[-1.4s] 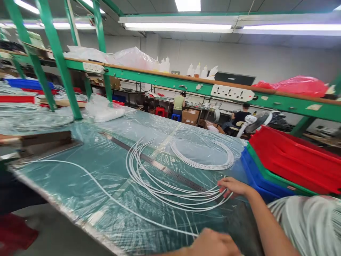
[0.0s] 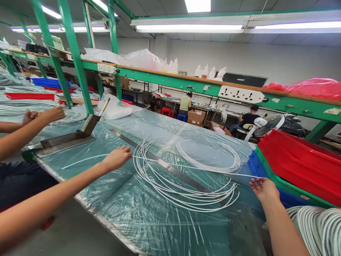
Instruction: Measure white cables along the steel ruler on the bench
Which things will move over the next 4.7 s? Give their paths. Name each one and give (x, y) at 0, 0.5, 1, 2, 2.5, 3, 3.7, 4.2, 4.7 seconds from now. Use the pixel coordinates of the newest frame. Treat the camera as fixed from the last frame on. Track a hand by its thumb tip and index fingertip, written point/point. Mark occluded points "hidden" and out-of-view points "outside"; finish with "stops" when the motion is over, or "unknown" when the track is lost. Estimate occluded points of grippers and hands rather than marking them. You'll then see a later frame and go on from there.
white cable: (160, 161) (173, 152) (164, 189) hidden hidden hidden hidden hidden hidden
white cable: hidden hidden hidden hidden hidden hidden (83, 163) (139, 196) (156, 202)
left hand: (133, 156)/(130, 159) (129, 134)/(128, 132) (137, 157)/(141, 155) (92, 155)/(93, 148) (86, 152)/(85, 142) (58, 167)/(66, 156) (132, 199)/(140, 197) outside outside
right hand: (257, 180)/(262, 179) (256, 178)/(257, 177) (245, 176)/(251, 176) (238, 181)/(236, 181) (237, 180)/(234, 182) (236, 183)/(236, 180) (236, 179)/(234, 182) (236, 178)/(236, 180) (236, 174)/(235, 177)

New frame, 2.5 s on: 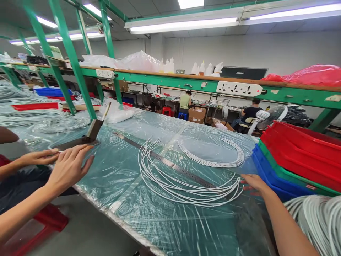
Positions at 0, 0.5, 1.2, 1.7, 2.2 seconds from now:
white cable: hidden hidden (92, 166) (146, 194) (163, 199)
left hand: (93, 156)/(92, 146) (69, 171)/(75, 161) (140, 197)/(147, 195) outside outside

